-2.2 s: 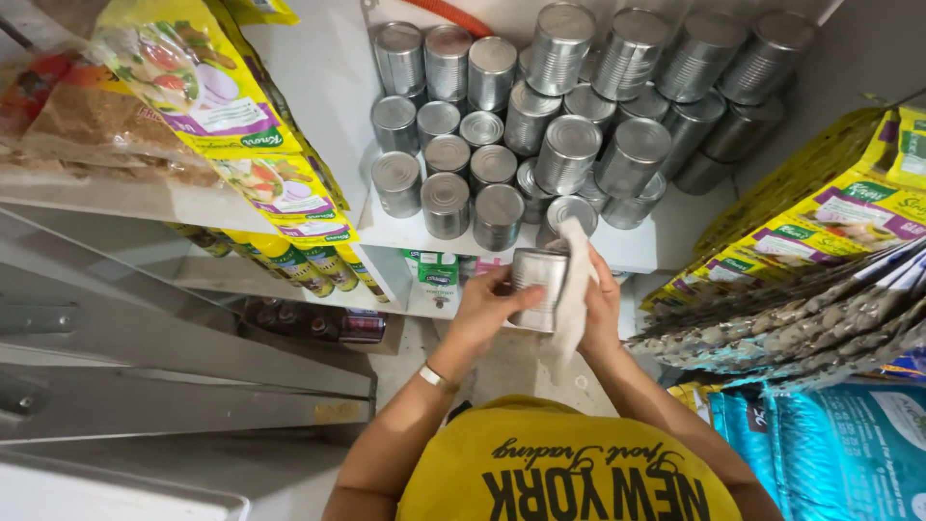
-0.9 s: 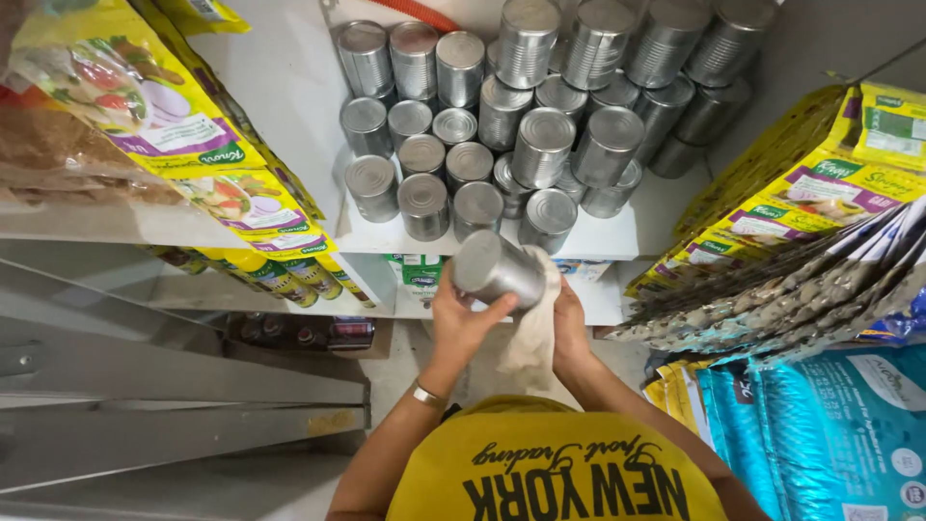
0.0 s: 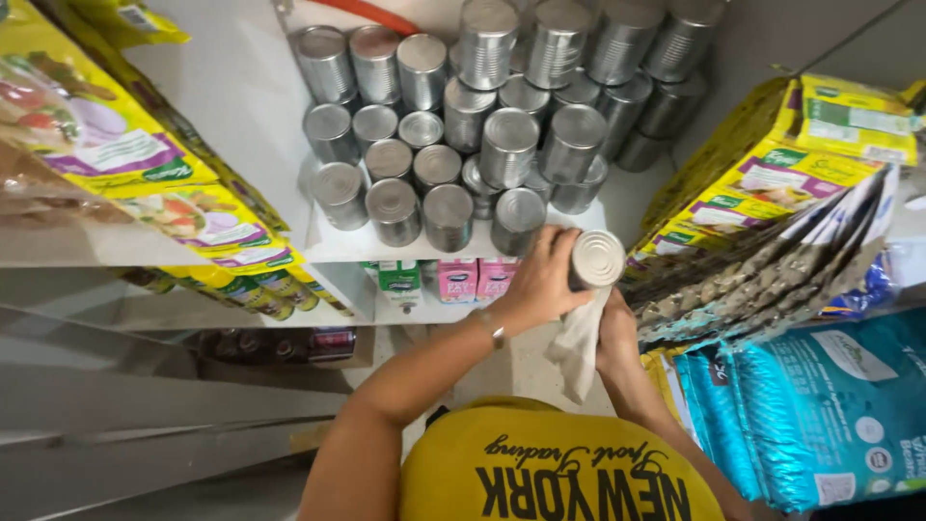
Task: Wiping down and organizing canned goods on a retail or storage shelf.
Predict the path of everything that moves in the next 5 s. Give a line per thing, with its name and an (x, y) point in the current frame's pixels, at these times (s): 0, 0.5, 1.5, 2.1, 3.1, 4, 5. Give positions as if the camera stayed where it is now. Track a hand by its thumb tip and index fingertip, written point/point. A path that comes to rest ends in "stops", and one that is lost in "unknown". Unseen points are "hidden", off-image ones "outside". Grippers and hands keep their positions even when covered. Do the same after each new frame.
white wiping cloth: (577, 344) (557, 299) (561, 302) (560, 298) (557, 278) (546, 281) (553, 301)
silver tin can: (595, 260) (581, 219) (569, 214) stops
silver tin can: (376, 127) (376, 127) (367, 111) (368, 115) (375, 72) (504, 255) (518, 280)
left hand: (590, 291)/(573, 228) (580, 256)/(565, 194) (392, 122)/(370, 105) (388, 134)/(369, 108) (405, 103)/(341, 24) (520, 276)/(478, 244) (517, 295)/(517, 267)
right hand: (600, 289)/(590, 274) (590, 255)/(581, 241) (588, 271)/(581, 255) (585, 272)/(581, 252) (577, 259)/(569, 233) (555, 272)/(540, 257) (576, 264)/(549, 226)

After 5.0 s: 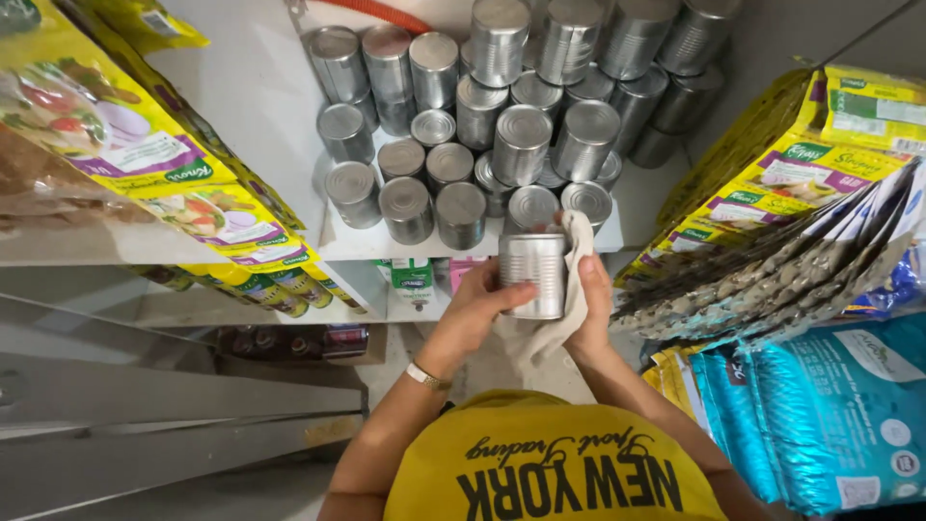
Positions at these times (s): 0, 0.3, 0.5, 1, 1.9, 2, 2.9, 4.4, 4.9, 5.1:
white wiping cloth: (567, 297) (554, 295) (566, 311) (581, 344) (504, 315) (531, 324) (624, 265) (604, 283) (614, 288) (615, 287)
silver tin can: (532, 275) (517, 297) (522, 295) (502, 293) (497, 318) (497, 307) (677, 187) (629, 198) (627, 202) (641, 196)
left hand: (532, 291)/(531, 264) (531, 303)/(517, 274) (537, 336)/(515, 264) (515, 325)/(485, 258) (516, 348)/(492, 278) (513, 343)/(488, 276) (450, 206)/(401, 162) (372, 83)/(356, 31) (364, 135)/(343, 117) (352, 120)/(338, 109)
right hand: (591, 260)/(564, 223) (558, 277)/(549, 246) (581, 266)/(558, 252) (541, 305)/(529, 288) (519, 308)/(513, 298) (526, 329)/(522, 319) (630, 197)/(715, 177) (623, 240)/(655, 222) (626, 245)/(643, 241) (626, 244)/(629, 231)

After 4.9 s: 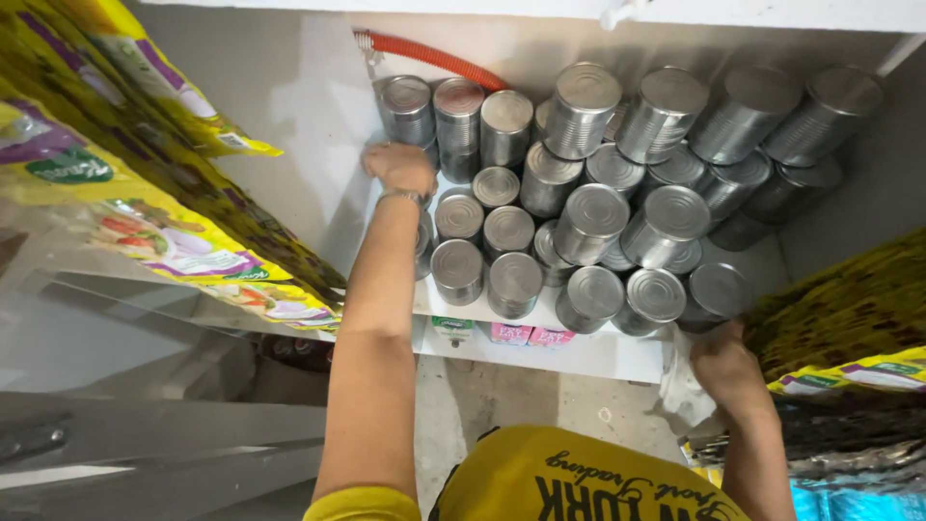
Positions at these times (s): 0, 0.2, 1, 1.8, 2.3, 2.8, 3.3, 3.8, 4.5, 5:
white wiping cloth: (683, 384) (685, 383) (670, 392) (630, 430) (625, 413) (647, 413) (638, 455) (693, 446) outside (684, 472)
silver tin can: (712, 295) (730, 290) stops
silver tin can: (398, 168) (395, 167) (411, 161) (596, 410) (588, 405) (604, 429) (581, 383) (597, 455) (599, 470) (511, 338)
left hand: (423, 192)/(403, 169) (412, 171)/(398, 157) (442, 178)/(380, 146) (591, 407)/(574, 337) (618, 431)/(591, 362) (603, 423)/(601, 382) (610, 450)/(558, 358) (593, 454)/(559, 395) (597, 470)/(573, 401) (544, 328)/(469, 270)
right hand: (703, 338)/(723, 334) (704, 338)/(707, 320) (697, 381)/(713, 378) (660, 396)/(636, 332) (640, 391)/(637, 347) (663, 381)/(634, 341) (638, 385)/(617, 368) (676, 405)/(678, 392) (632, 440)/(631, 434) (675, 452)/(680, 438)

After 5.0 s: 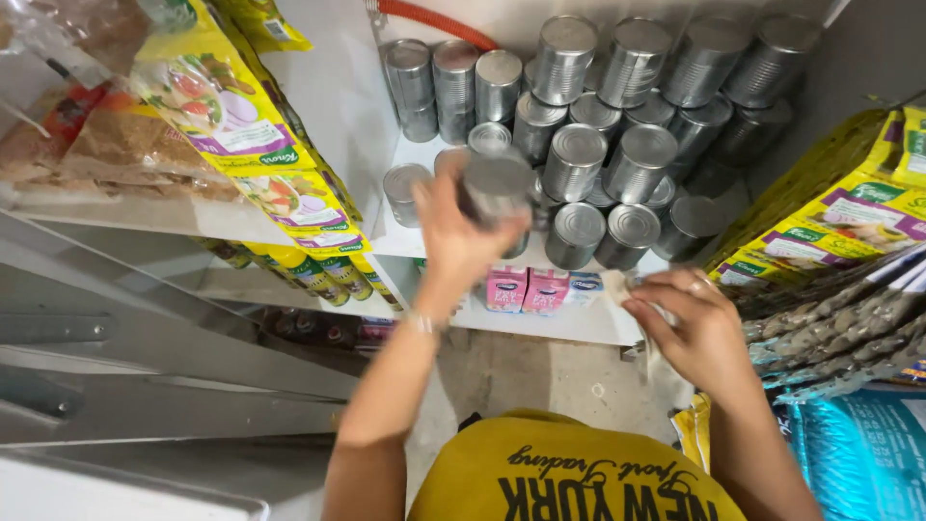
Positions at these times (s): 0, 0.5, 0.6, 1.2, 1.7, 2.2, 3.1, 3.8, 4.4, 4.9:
white wiping cloth: (637, 321) (669, 329) (675, 326) (671, 314) (670, 318) (667, 331) (625, 361) (597, 321) stops
silver tin can: (493, 191) (399, 106) (396, 106) (404, 119) stops
silver tin can: (405, 194) (405, 194) (405, 194) (405, 194) (400, 201) (398, 190) (440, 102) (445, 116) (447, 124) (447, 124)
left hand: (522, 212)/(461, 153) (421, 124)/(402, 92) (415, 131)/(398, 102) (408, 122)/(401, 109) (417, 191)/(414, 171) (410, 196)/(409, 160) (445, 129)/(439, 74) (452, 143)/(442, 94) (460, 139)/(443, 122) (473, 237)/(433, 180)
right hand: (630, 307)/(633, 294) (670, 309)/(677, 297) (680, 306)/(687, 296) (678, 296)/(684, 287) (681, 295)/(686, 289) (679, 307)/(684, 301) (625, 309)/(607, 310) (603, 276)/(594, 276) stops

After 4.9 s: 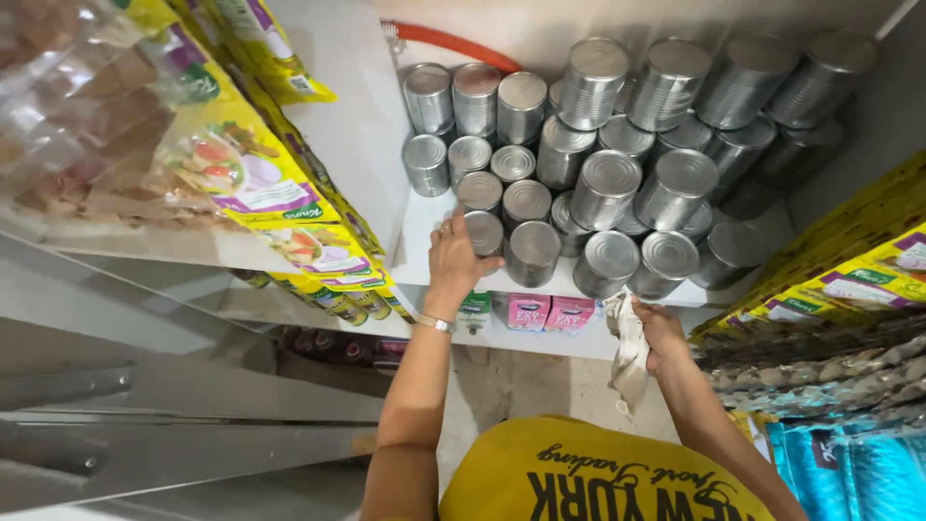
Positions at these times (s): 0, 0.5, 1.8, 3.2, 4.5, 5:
silver tin can: (480, 236) (433, 148) (437, 130) stops
silver tin can: (479, 194) (479, 194) (477, 196) (497, 127) (493, 137) (493, 137)
silver tin can: (532, 252) (532, 252) (532, 252) (532, 252) (467, 231) (419, 42)
left hand: (499, 266)/(456, 208) (468, 168)/(399, 128) (492, 219)/(460, 168) (519, 149)/(473, 91) (505, 245)/(443, 219) (459, 62)/(389, 40)

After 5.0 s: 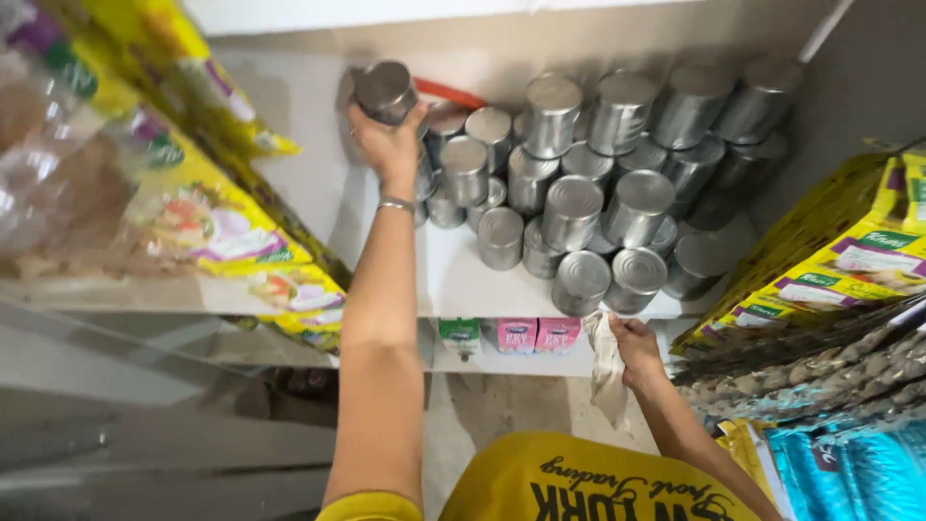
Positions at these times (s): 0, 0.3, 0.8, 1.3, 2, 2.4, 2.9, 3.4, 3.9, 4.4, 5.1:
white wiping cloth: (606, 368) (608, 364) (607, 363) (610, 373) (607, 373) (606, 368) (608, 369) (608, 385) (641, 411) (607, 343) (565, 346)
silver tin can: (635, 279) (635, 279) (635, 279) (635, 279) (635, 279) (635, 279) (635, 279) (635, 279) (639, 278) (597, 345) (551, 346)
silver tin can: (385, 93) (394, 96) (398, 113) stops
silver tin can: (580, 282) (580, 282) (580, 282) (586, 281) (471, 175) (450, 104) (461, 105) (469, 118) stops
left hand: (425, 108)/(356, 93) (429, 111)/(365, 90) (440, 121)/(372, 117) (610, 302)/(559, 255) (506, 190)/(432, 157) (482, 108)/(430, 80) (493, 114)/(426, 83) (640, 308)/(608, 257) (660, 305)/(614, 265) (616, 379)/(586, 317) (580, 381)/(546, 335)
right hand: (612, 315)/(609, 324) (612, 312)/(607, 320) (612, 314)/(607, 322) (614, 315)/(610, 325) (612, 316)/(608, 326) (611, 316)/(607, 324) (613, 315)/(609, 323) (615, 324)/(606, 324) (653, 366)/(640, 366) (623, 351)/(619, 342) (593, 362)/(586, 352)

